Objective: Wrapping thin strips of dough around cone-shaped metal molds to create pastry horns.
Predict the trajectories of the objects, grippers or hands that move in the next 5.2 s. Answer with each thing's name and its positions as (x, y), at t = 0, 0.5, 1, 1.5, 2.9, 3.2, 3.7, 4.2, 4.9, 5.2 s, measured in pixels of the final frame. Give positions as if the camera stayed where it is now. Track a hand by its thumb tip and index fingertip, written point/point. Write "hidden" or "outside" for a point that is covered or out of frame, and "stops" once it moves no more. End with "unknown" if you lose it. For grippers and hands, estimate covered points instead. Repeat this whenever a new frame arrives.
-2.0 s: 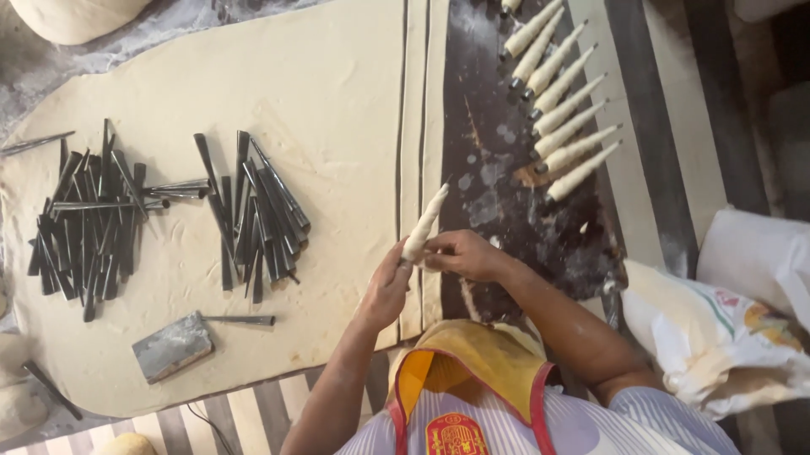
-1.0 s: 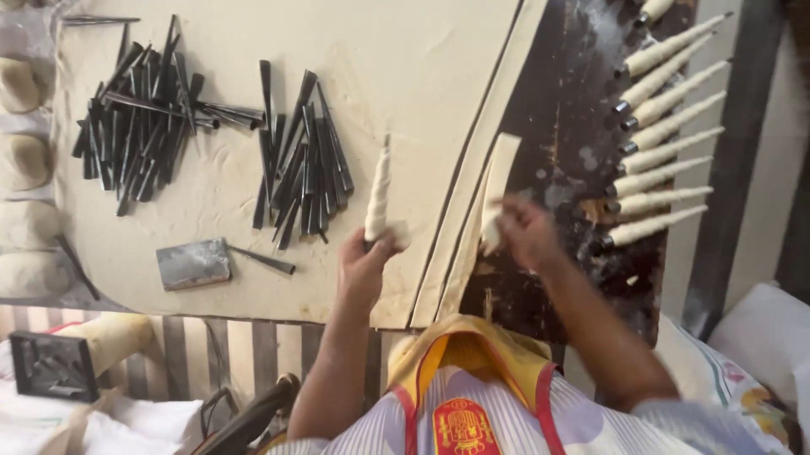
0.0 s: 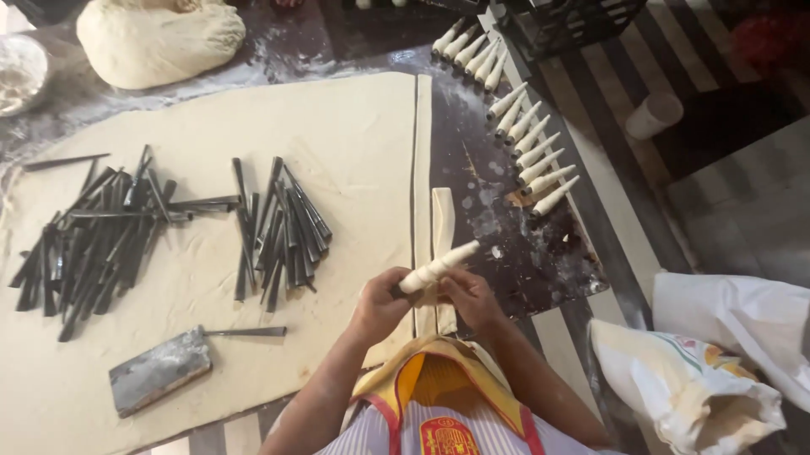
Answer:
dough-wrapped metal cone: (437, 268) (449, 272) (454, 267) (449, 259) (453, 262) (453, 264) (442, 258) (445, 260) (454, 270) (423, 264)
left hand: (419, 294)/(417, 281) (420, 301)/(422, 279) (417, 294)/(410, 285) (417, 289)/(408, 288) (419, 297)/(411, 298) (411, 293)/(412, 295) (415, 289)/(405, 285) (412, 295)/(412, 296) (424, 310)/(407, 291) (430, 296)/(408, 282)
right hand: (440, 286)/(432, 270) (433, 306)/(424, 298) (438, 293)/(428, 292) (436, 295)/(428, 286) (432, 293)/(427, 287) (437, 293)/(429, 285) (429, 289)/(422, 283) (430, 294)/(424, 285) (429, 304)/(423, 292) (413, 304)/(407, 291)

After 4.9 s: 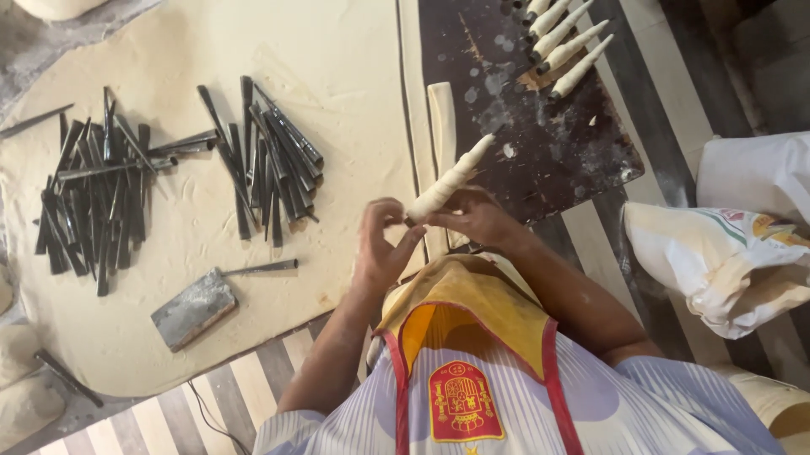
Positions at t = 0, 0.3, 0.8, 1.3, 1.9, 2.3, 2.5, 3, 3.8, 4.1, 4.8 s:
dough-wrapped metal cone: (448, 183) (415, 178) (478, 160) (619, 86) (611, 32) stops
metal cone mold: hidden hidden hidden hidden hidden hidden hidden hidden (373, 162) (445, 161) (442, 195)
thin dough strip: (443, 136) (439, 138) (433, 144) (433, 144) (433, 144) (428, 116) (443, 106) (463, 85) (456, 136) (464, 135) (468, 133)
left hand: (424, 227)/(403, 210) (432, 209)/(407, 196) (454, 180)/(443, 170) (574, 131)/(568, 101) (486, 123)/(477, 99) (371, 198)/(351, 185) (346, 205)/(326, 192) (314, 175)/(295, 156) (358, 191)/(359, 177) (417, 183)/(420, 161) (428, 198)/(441, 193)
right hand: (429, 220)/(423, 207) (412, 222)/(404, 208) (457, 188)/(447, 175) (557, 154)/(555, 144) (545, 143)/(543, 136) (446, 171)/(443, 161) (449, 165)/(450, 156) (461, 74)/(455, 76) (473, 125)/(461, 121) (468, 151)/(459, 136) (467, 140)/(459, 128)

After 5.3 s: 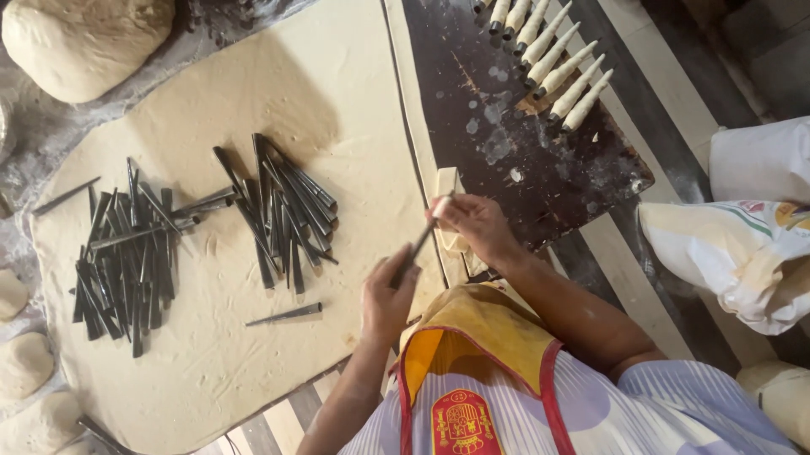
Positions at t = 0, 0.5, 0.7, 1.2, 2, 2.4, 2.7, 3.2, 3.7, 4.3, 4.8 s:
metal cone mold: (420, 243) (425, 239) (434, 243) (437, 230) (443, 214) (443, 221) (448, 221) (452, 219) (459, 216) (460, 201) (465, 203)
left hand: (416, 269)/(408, 247) (410, 261)/(415, 245) (416, 260)/(426, 254) (408, 246)/(424, 239) (395, 233)/(406, 229) (397, 235)/(409, 232) (399, 236)/(410, 231) (401, 235)/(410, 232) (407, 236)/(417, 234) stops
right hand: (445, 209)/(434, 201) (444, 210)/(433, 206) (452, 202)/(441, 201) (457, 203)/(448, 199) (453, 215)/(445, 208) (451, 216)/(444, 210) (448, 225)/(443, 215) (448, 226)/(442, 215) (446, 227)/(440, 215) (443, 226)/(435, 212) (435, 231)/(428, 210)

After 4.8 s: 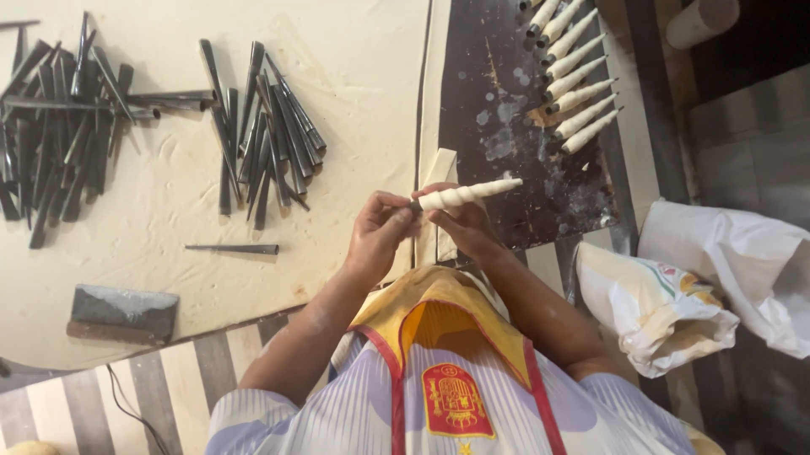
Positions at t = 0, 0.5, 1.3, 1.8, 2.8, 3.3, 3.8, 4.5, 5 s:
metal cone mold: (464, 195) (439, 192) (436, 195) (443, 192) (440, 185) (507, 188) (621, 141) (584, 116) (494, 172)
thin dough strip: (439, 178) (442, 180) (441, 184) (443, 188) (439, 209) (414, 214) (389, 218) (389, 218) (362, 226)
left hand: (403, 214)/(406, 210) (403, 205)/(410, 205) (410, 206)/(413, 206) (415, 208)/(418, 205) (426, 206)/(415, 192) (448, 205)/(443, 190) (513, 195)/(512, 173) (508, 175)/(499, 165) (313, 283)/(316, 292)
right hand: (428, 214)/(426, 191) (430, 207)/(424, 191) (427, 214)/(421, 198) (430, 211)/(426, 194) (413, 218)/(407, 212) (442, 221)/(430, 205) (506, 218)/(509, 202) (518, 229)/(520, 221) (372, 239)/(357, 231)

